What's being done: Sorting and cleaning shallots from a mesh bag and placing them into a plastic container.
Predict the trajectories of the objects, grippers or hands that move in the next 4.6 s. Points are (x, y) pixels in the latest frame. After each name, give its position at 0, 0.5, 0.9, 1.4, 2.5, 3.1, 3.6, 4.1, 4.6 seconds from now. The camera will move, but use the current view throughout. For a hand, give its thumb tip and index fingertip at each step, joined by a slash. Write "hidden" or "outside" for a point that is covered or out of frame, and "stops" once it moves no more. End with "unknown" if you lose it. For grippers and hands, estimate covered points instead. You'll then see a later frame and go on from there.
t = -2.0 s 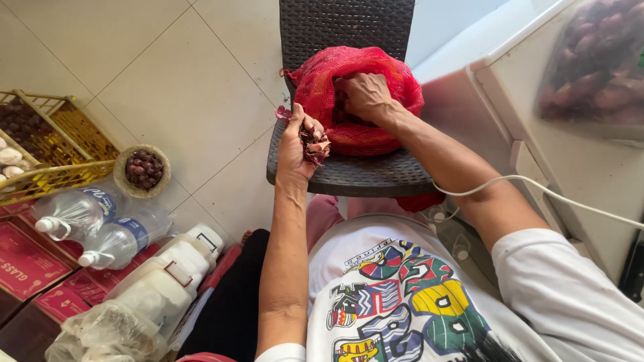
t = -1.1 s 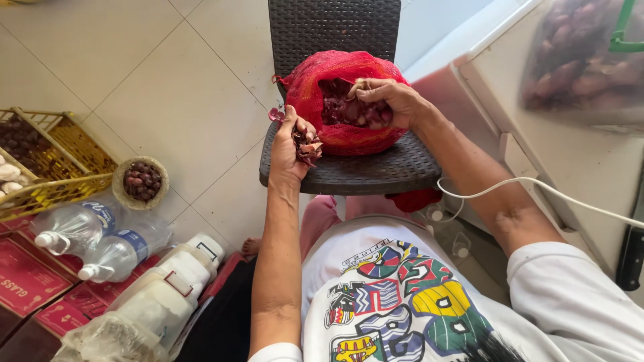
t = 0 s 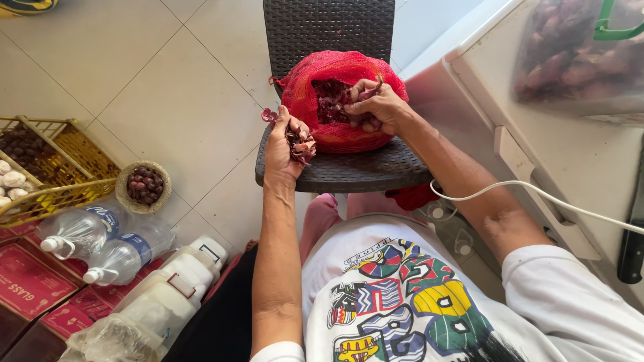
handful of purple shallots: (362, 111) (363, 110) (369, 110) (364, 106) (361, 119) (362, 123) outside hidden hidden
right hand: (347, 107)/(354, 98) (350, 110)/(346, 101) (356, 108)/(355, 97) (375, 72)/(344, 85) (355, 86)/(345, 94) (356, 95)/(342, 105) outside unknown

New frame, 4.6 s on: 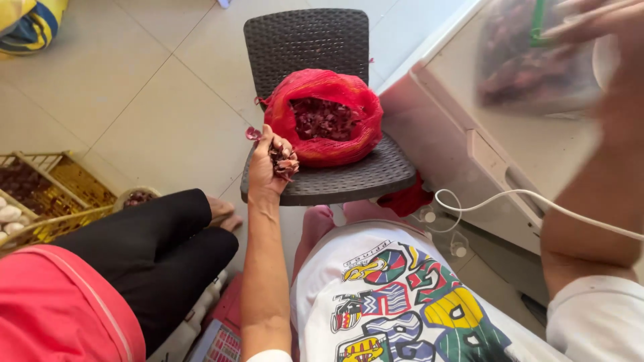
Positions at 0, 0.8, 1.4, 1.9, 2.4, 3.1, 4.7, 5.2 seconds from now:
bunch of dry shallot skins: (284, 161) (286, 164) (283, 167) (282, 165) (280, 169) (268, 172) (302, 256) (314, 274)
left hand: (261, 127)/(275, 146) (261, 128)/(277, 147) (257, 129)/(273, 149) (255, 130)/(273, 148) (253, 135)/(271, 153) (231, 141)/(255, 160) (267, 245)/(289, 252) (282, 266)/(301, 272)

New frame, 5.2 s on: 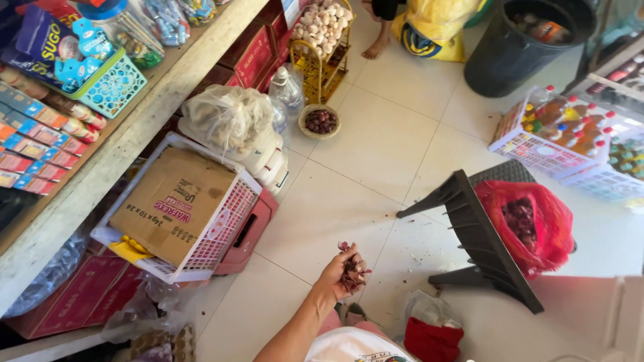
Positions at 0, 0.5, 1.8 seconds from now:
bunch of dry shallot skins: (352, 274) (353, 267) outside
left hand: (354, 243)/(352, 261) (353, 231)/(354, 253) outside

